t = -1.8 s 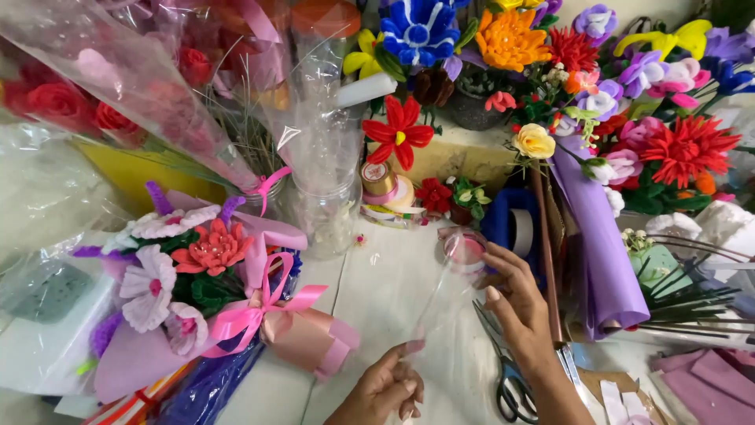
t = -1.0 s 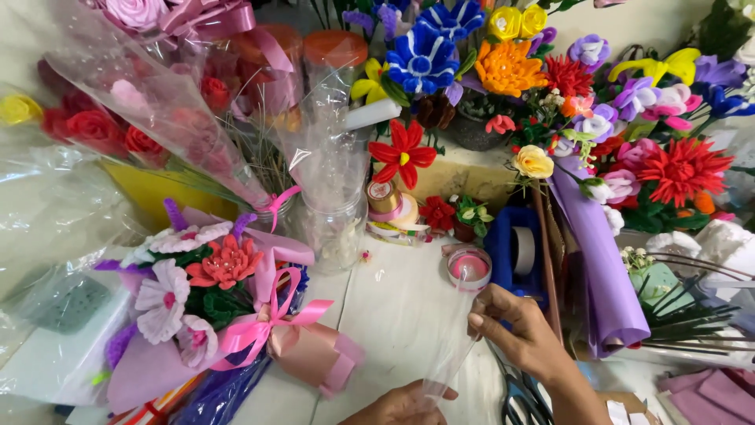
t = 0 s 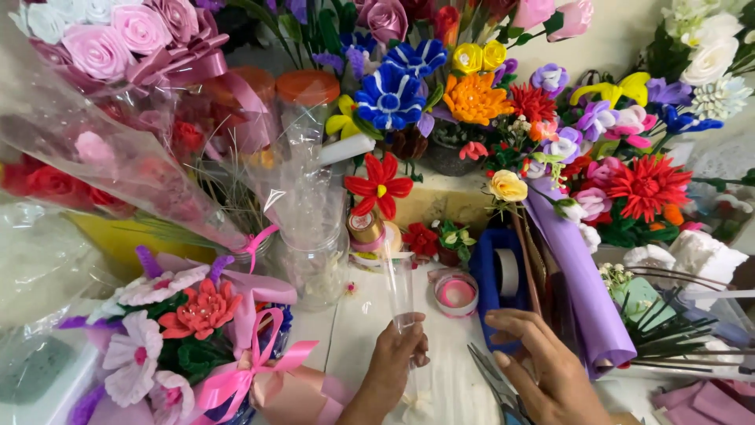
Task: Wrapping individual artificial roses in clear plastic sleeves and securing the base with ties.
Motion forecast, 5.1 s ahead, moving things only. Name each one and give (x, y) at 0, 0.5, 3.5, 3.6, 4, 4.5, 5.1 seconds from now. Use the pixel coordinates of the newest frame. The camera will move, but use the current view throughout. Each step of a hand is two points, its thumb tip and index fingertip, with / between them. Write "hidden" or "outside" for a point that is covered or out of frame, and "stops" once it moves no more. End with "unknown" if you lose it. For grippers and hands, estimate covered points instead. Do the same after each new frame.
narrow clear plastic sleeve with cream bow: (402, 307) (395, 301) (422, 314) (423, 312) (425, 304) (429, 299) (431, 295)
pink satin rose with green stem: (382, 18) (382, 18) hidden (594, 80) (482, 140) (457, 187) (456, 202)
left hand: (419, 323)/(423, 319) (419, 328)/(418, 325) (442, 357)/(437, 335) (445, 358)/(440, 335) (449, 349)/(445, 325) (451, 340)/(444, 325) (453, 340)/(448, 324)
right hand: (499, 355)/(485, 325) (435, 43)/(425, 31) unknown

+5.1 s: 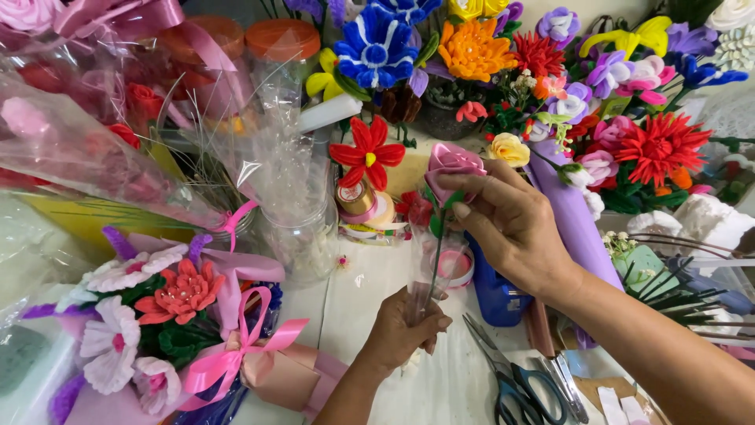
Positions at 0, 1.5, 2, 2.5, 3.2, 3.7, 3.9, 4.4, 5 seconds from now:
narrow clear plastic sleeve with cream bow: (425, 281) (396, 347) stops
pink satin rose with green stem: (453, 177) (611, 205) (654, 166) (650, 165) (587, 152) (578, 193) (498, 254) (447, 277) (461, 289)
wider clear plastic sleeve with cream bow: hidden hidden hidden (272, 143) (229, 59) (337, 143) (388, 197) (352, 226) (342, 244)
left hand: (448, 318)/(443, 301) (414, 298)/(376, 257) (273, 108)/(195, 57) (231, 81)/(237, 80) outside/(133, 22) (260, 116)/(252, 124) (343, 166)/(338, 157) (382, 224)/(405, 231) (373, 240)/(383, 241)
right hand: (457, 206)/(439, 181) (688, 171)/(648, 180) (623, 219)/(599, 223) (611, 224)/(592, 229) (549, 211)/(546, 215) (544, 257)/(521, 249) (486, 309)/(469, 308) (447, 318)/(437, 325) (452, 335)/(437, 344)

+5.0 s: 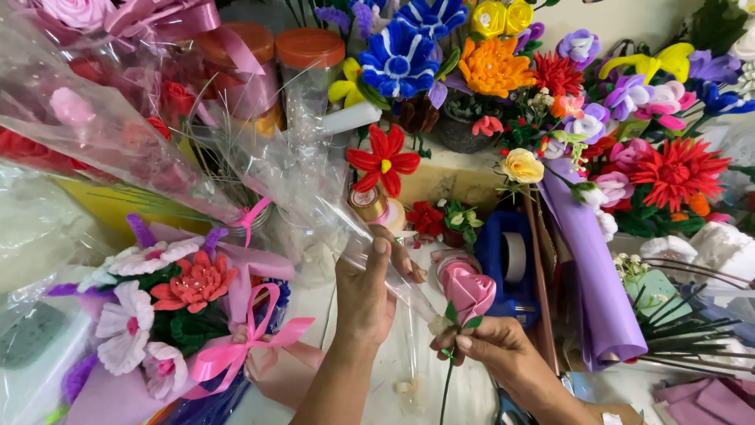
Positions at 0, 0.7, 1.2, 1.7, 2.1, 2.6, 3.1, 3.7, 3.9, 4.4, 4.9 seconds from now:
pink satin rose with green stem: (467, 295) (520, 281) (535, 257) (563, 214) (514, 153) (482, 165) (455, 167) (467, 157) (449, 157) (448, 170) (428, 175)
wider clear plastic sleeve with cream bow: (354, 242) (349, 238) (428, 258) (441, 258) (425, 255) (424, 260) (425, 255) (421, 251) (419, 252) stops
left hand: (384, 239)/(393, 241) (373, 237)/(384, 230) (457, 291)/(442, 272) (462, 294)/(445, 263) (459, 295)/(444, 281) (457, 291)/(446, 274) (455, 286)/(439, 280) (451, 286)/(427, 285) (448, 283)/(433, 286) (446, 277)/(428, 279) (440, 275)/(430, 271)
right hand: (456, 340)/(441, 348) (504, 328)/(488, 326) unknown

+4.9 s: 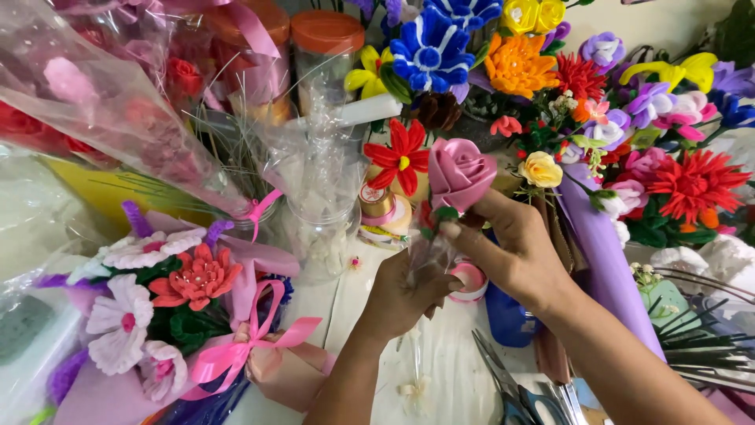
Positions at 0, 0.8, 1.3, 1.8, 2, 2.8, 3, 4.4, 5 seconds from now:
pink satin rose with green stem: (459, 177) (439, 174) (437, 168) (443, 193) (440, 196) (441, 191) (444, 185) (437, 190) (456, 196)
left hand: (457, 280)/(446, 276) (451, 297)/(456, 266) (462, 307)/(456, 283) (459, 288)/(438, 283) (462, 289)/(436, 294) (463, 284)/(446, 275) (456, 282)/(436, 273) (459, 276)/(448, 262) (465, 280)/(450, 261)
right hand: (442, 227)/(433, 212) (466, 234)/(460, 142) (487, 199)/(489, 106) (453, 205)/(435, 168) (446, 207)/(429, 174) (446, 200)/(433, 175) (449, 198)/(433, 164) (454, 236)/(443, 201) (435, 238)/(421, 220)

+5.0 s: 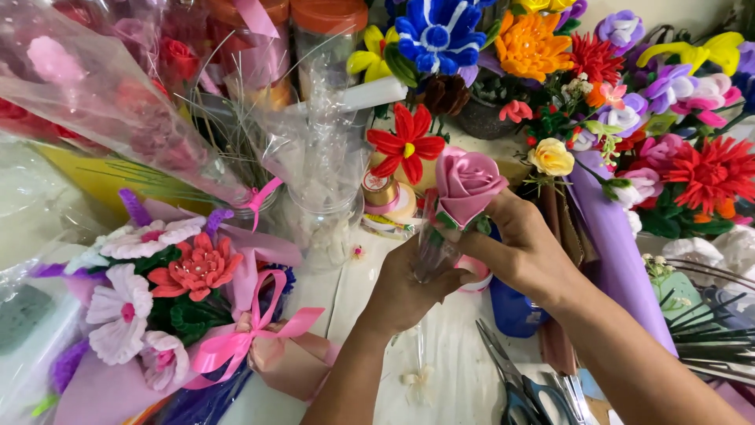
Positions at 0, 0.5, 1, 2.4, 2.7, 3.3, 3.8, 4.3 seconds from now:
pink satin rose with green stem: (467, 187) (466, 180) (447, 180) (429, 200) (452, 193) (455, 193) (460, 187) (453, 191)
wider clear plastic sleeve with cream bow: (434, 254) (429, 254) (420, 253) (412, 257) (426, 252) (435, 257) (437, 245) (436, 251)
left hand: (473, 273)/(458, 253) (465, 267)/(452, 259) (454, 265)/(445, 258) (439, 257)/(433, 257) (454, 270)/(447, 262) (471, 287)/(464, 262) (471, 278)/(462, 237) (467, 276)/(455, 247)
right hand: (444, 230)/(429, 212) (448, 226)/(430, 209) (423, 234)/(431, 226) (415, 247)/(405, 227) (436, 245)/(435, 238) (472, 229)/(473, 233) (489, 207)/(497, 146) (472, 207)/(462, 186)

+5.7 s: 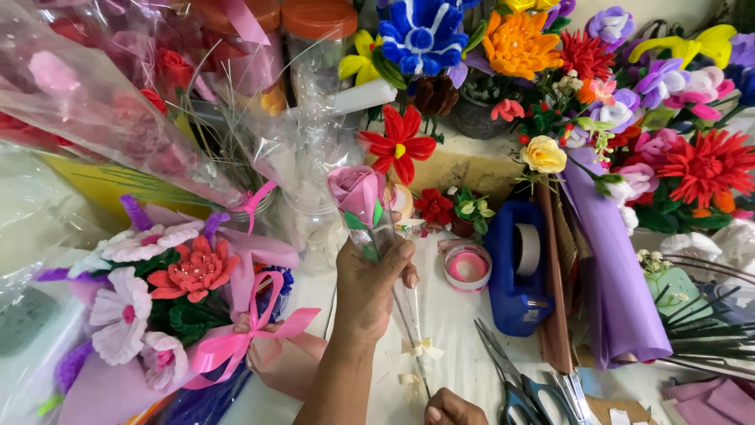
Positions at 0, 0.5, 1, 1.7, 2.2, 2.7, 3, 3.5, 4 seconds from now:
pink satin rose with green stem: (357, 196) (347, 222) (341, 227) (388, 185) (402, 198) (396, 193) (384, 200) (416, 185) outside
wider clear plastic sleeve with cream bow: (369, 236) (359, 237) (353, 240) (410, 221) (423, 233) (411, 226) (398, 228) (428, 217) (21, 154)
left hand: (408, 245)/(402, 221) (391, 245)/(384, 244) (383, 237)/(382, 257) (415, 259)/(417, 214) (448, 261)/(447, 232) (443, 250)/(441, 225) (430, 248)/(430, 222) (468, 305)/(466, 283) (228, 239)/(210, 201)

